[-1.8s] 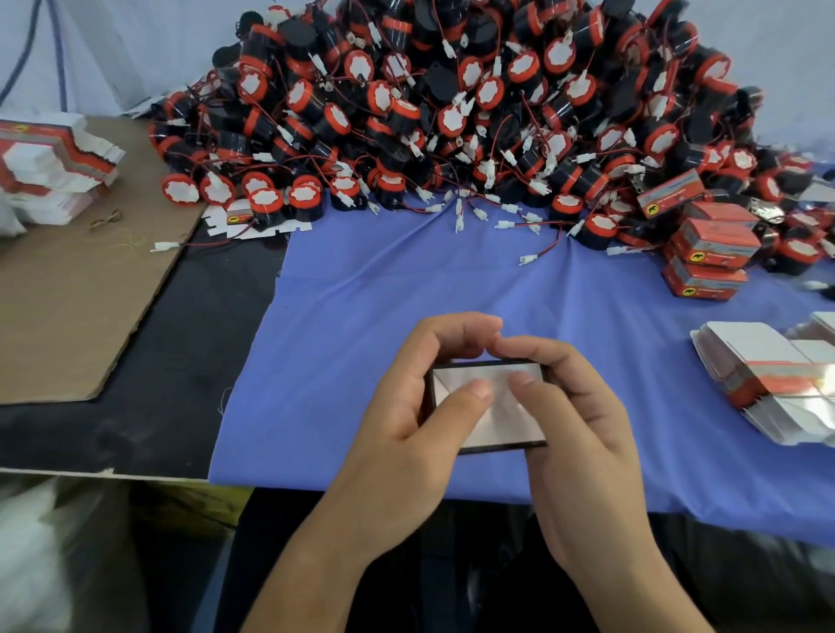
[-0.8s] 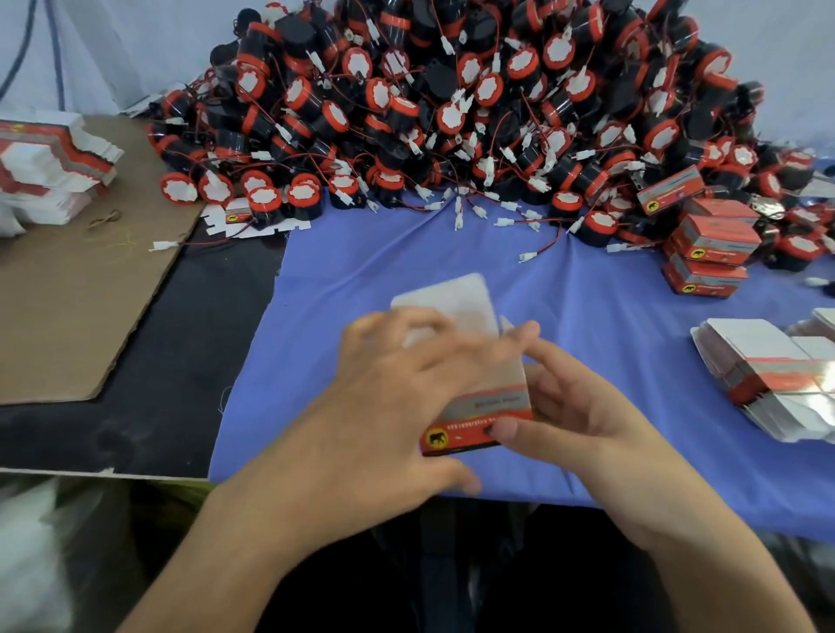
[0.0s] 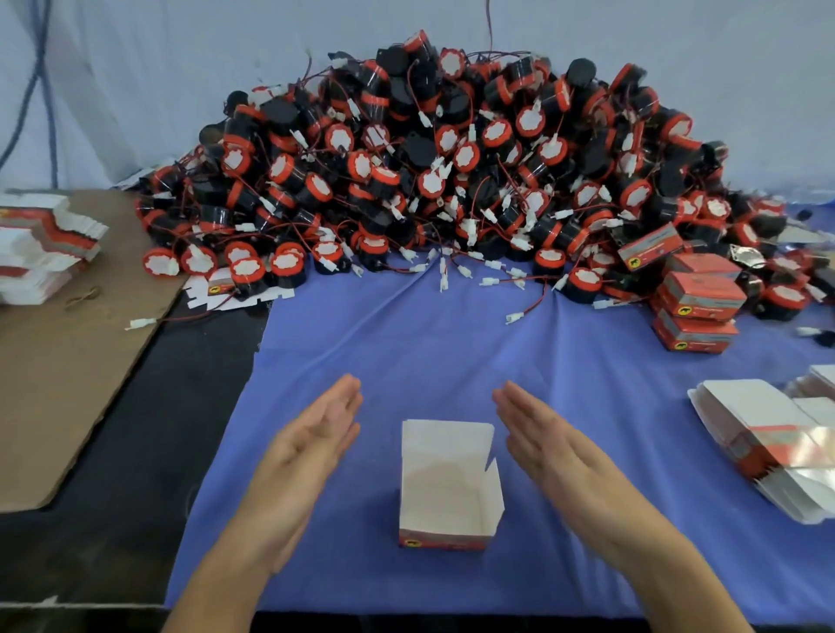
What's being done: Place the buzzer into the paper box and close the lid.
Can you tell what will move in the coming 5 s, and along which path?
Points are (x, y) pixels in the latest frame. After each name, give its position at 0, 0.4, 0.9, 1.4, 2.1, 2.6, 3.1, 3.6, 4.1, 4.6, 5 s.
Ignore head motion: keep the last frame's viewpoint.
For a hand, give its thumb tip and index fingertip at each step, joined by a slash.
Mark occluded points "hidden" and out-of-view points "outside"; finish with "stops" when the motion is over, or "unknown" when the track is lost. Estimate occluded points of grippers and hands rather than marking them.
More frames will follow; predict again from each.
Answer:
red paper box: (447, 496) (447, 496) (447, 496) (447, 496) (447, 496) (447, 496) (445, 451) (441, 460) (439, 464) (438, 473) (447, 482)
red and black wired buzzer: (373, 251) (373, 251) (376, 237) (399, 256) (452, 437) (443, 511) (418, 512) (407, 537) (417, 538) (427, 538) (436, 539)
left hand: (355, 410)/(355, 381) (381, 320)/(375, 294) (373, 258)/(377, 236) (412, 281)/(396, 255) (466, 469)/(448, 400) (455, 518)/(439, 500) (418, 548)/(440, 501) (412, 540)/(426, 501) (393, 520)/(384, 489) (393, 497)/(405, 488) (421, 486)/(407, 447)
right hand: (537, 429)/(505, 389) (405, 326)/(412, 295) (379, 265)/(379, 236) (420, 281)/(409, 244) (516, 372)/(510, 370) (481, 435)/(505, 463) (438, 475)/(424, 478) (380, 502)/(419, 512) (407, 502)/(403, 506) (403, 511)/(408, 526) (465, 505)/(462, 497)

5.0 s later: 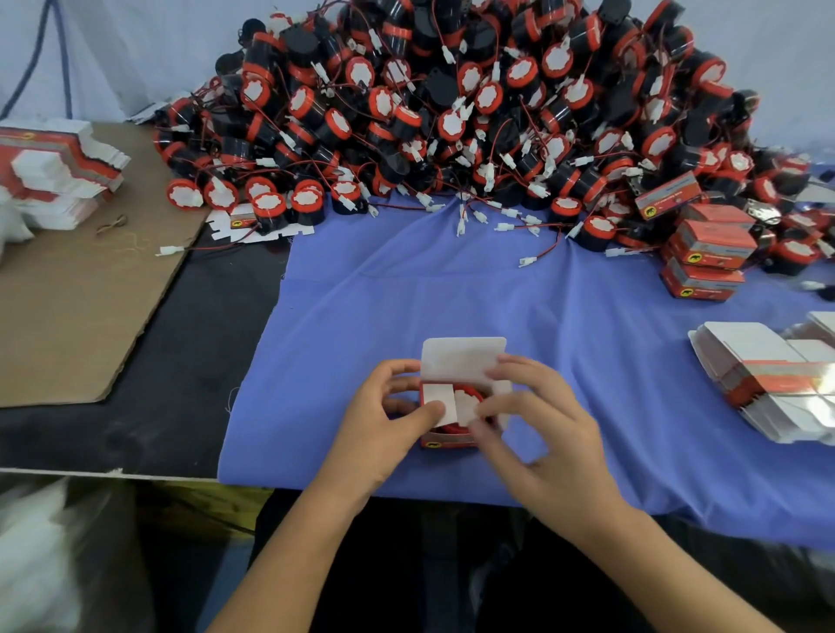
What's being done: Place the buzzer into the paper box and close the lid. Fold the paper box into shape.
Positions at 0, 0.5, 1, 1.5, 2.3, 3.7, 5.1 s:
red paper box: (459, 407) (458, 413) (463, 417) (460, 417) (453, 416) (722, 223) (732, 215)
red paper box: (776, 376) (776, 376) (776, 376) (776, 376) (776, 376) (776, 376) (803, 356)
left hand: (439, 401)/(427, 367) (438, 400)/(439, 382) (460, 436)/(446, 376) (452, 421)/(447, 408) (417, 468)/(451, 425) (703, 252)/(711, 206) (717, 356)/(723, 355)
right hand: (480, 413)/(478, 405) (479, 403)/(474, 379) (483, 444)/(471, 396) (487, 426)/(467, 397) (495, 464)/(474, 407) (733, 252)/(761, 204) (800, 392)/outside

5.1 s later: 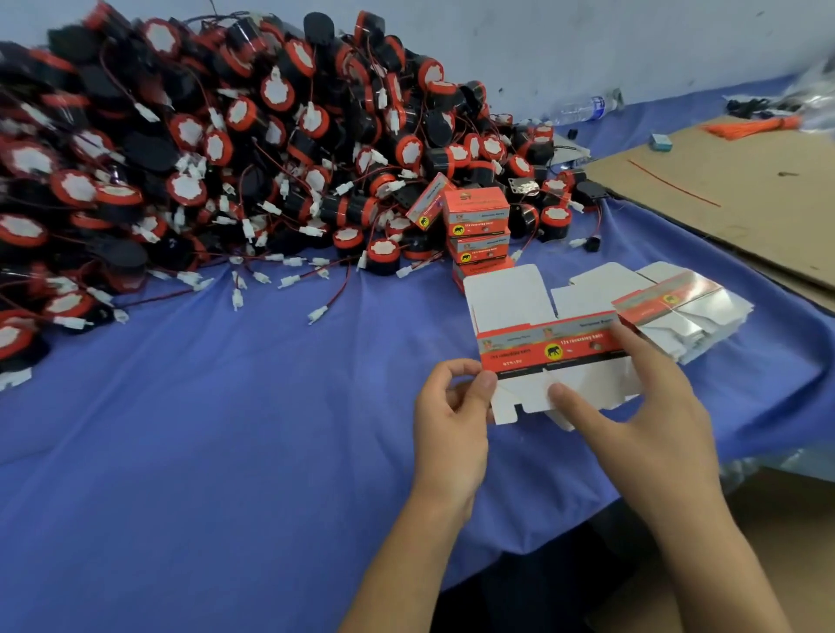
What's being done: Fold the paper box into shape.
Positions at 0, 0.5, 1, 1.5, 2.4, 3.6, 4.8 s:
red paper box: (551, 346) (364, 404) (243, 482) (193, 590) (168, 632) (121, 616) outside
left hand: (484, 374)/(487, 371) (329, 441)/(350, 413) outside/(158, 494) outside/(76, 589) outside/(10, 612) outside outside
right hand: (553, 390)/(615, 322) (366, 458)/(361, 420) (253, 513)/(259, 451) (252, 519)/(209, 467) (190, 600)/(136, 588) outside/(143, 585) outside/(160, 549)

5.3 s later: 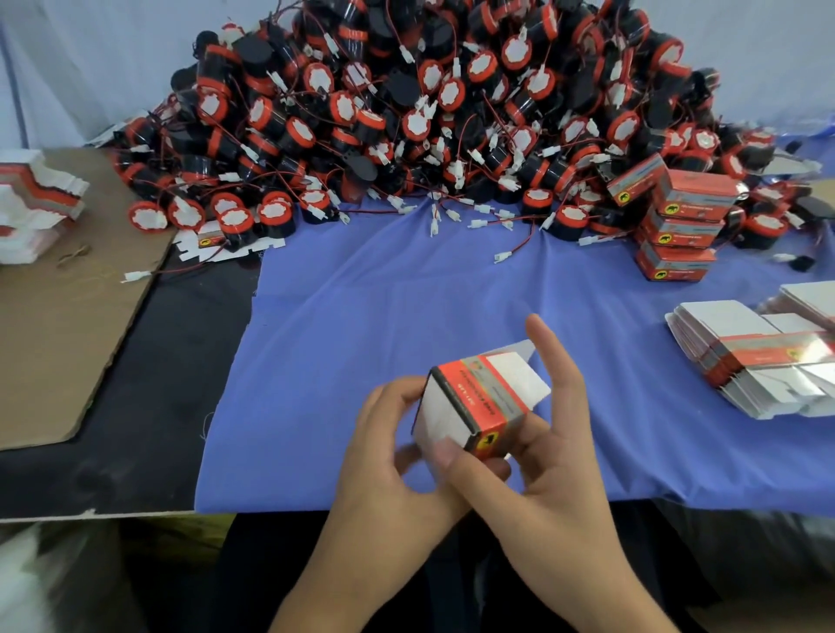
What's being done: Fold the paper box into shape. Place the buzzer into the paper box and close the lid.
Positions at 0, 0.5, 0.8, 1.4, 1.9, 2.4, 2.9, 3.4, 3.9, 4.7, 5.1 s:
red paper box: (476, 405) (464, 362) (451, 372) (454, 383) (454, 383) (454, 383) (454, 383) (454, 383) (454, 383) (445, 380) (445, 384)
red and black wired buzzer: (359, 171) (359, 171) (359, 171) (359, 171) (366, 164) (377, 180) (423, 246) (441, 364) (421, 367) (424, 376) (422, 377)
left hand: (508, 475)/(446, 374) (469, 407)/(423, 351) (447, 410)/(424, 376) (352, 267)/(356, 253) (360, 173)/(367, 158) (385, 181)/(370, 181) (440, 279)/(429, 230) (436, 391)/(440, 365) (437, 398)/(442, 379) stops
right hand: (438, 457)/(528, 324) (485, 386)/(500, 339) (471, 397)/(474, 371) (447, 249)/(432, 254) (361, 183)/(364, 160) (371, 189)/(387, 183) (499, 202)/(484, 203) (482, 316)/(493, 311) (440, 330)/(443, 333) (466, 358)/(468, 356) (467, 383)/(469, 377)

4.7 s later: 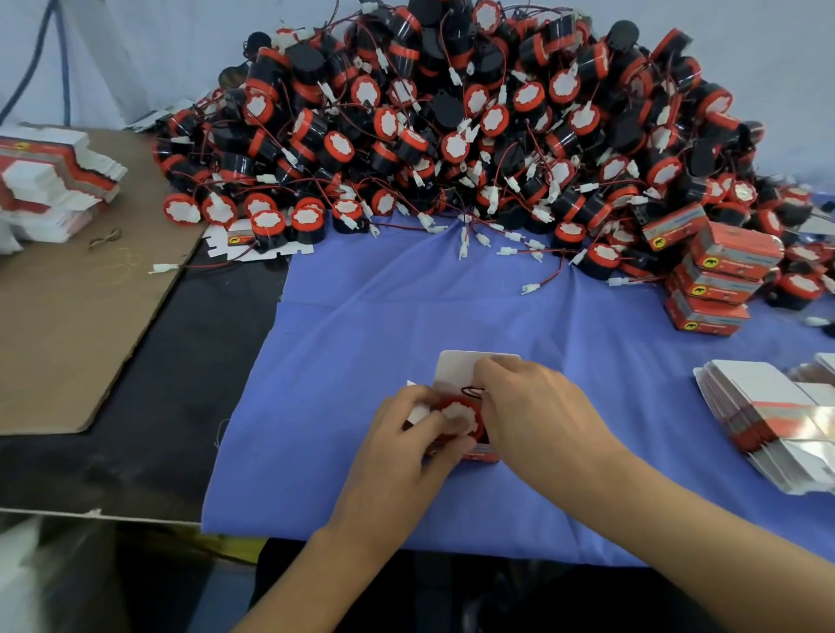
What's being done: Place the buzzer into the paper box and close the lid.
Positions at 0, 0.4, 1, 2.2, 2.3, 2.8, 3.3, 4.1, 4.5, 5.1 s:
red paper box: (466, 415) (466, 420) (460, 400) (461, 407) (464, 406) (476, 417) (476, 426) (481, 436) (470, 433) (471, 435)
red and black wired buzzer: (457, 419) (455, 421) (436, 412) hidden hidden (478, 430) (478, 430) hidden hidden hidden
left hand: (468, 433)/(468, 416) (467, 436)/(472, 417) (462, 440)/(439, 394) (442, 446)/(429, 405) (446, 452)/(434, 410) (448, 447)/(456, 418) (446, 424)/(461, 384) (462, 451)/(476, 416) (442, 438)/(461, 414) (449, 451)/(460, 421)
right hand: (494, 399)/(499, 400) (492, 424)/(499, 422) (456, 407)/(442, 407) (446, 420)/(447, 431) (451, 423)/(452, 437) (523, 394)/(521, 383) (491, 420)/(492, 396) (483, 463)/(481, 419) (495, 451)/(477, 412) (507, 453)/(489, 440)

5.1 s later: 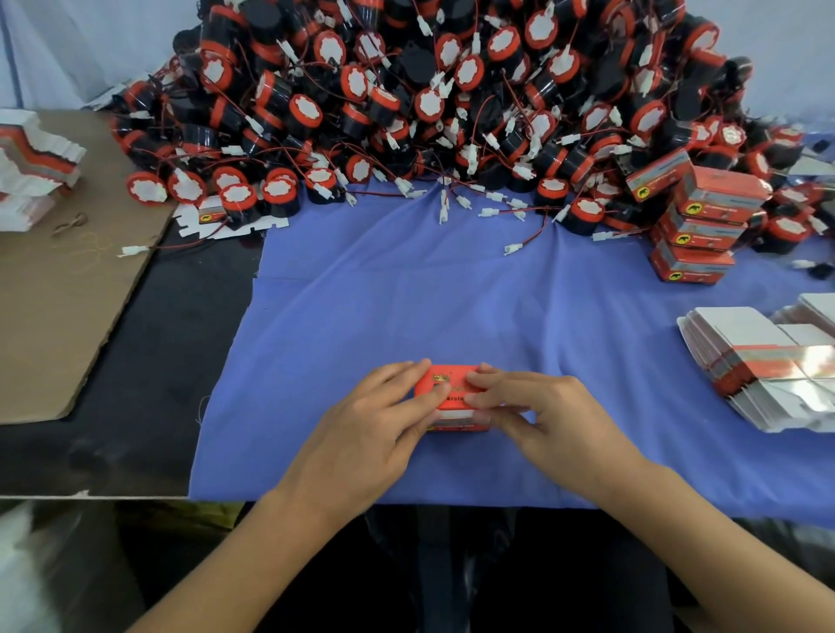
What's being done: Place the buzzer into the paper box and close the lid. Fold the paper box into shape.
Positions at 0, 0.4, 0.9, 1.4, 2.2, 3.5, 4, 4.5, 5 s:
red paper box: (453, 397) (451, 398) (463, 395) (615, 312) (711, 264) (707, 272) stops
red paper box: (765, 360) (765, 360) (765, 360) (765, 360) (765, 360) (809, 334) (578, 313) (420, 361) (442, 349)
left hand: (429, 413)/(440, 383) (416, 423)/(436, 386) (430, 395)/(415, 375) (572, 344)/(584, 301) (679, 283)/(691, 265) (771, 356)/(762, 324) (526, 347)/(539, 288) (385, 406)/(374, 348) (449, 419)/(413, 320)
right hand: (488, 411)/(470, 399) (493, 425)/(471, 400) (488, 422)/(498, 391) (627, 367)/(641, 315) (733, 280)/(742, 282) (809, 375)/outside (597, 362)/(637, 267) (430, 403)/(444, 336) (491, 348)/(443, 353)

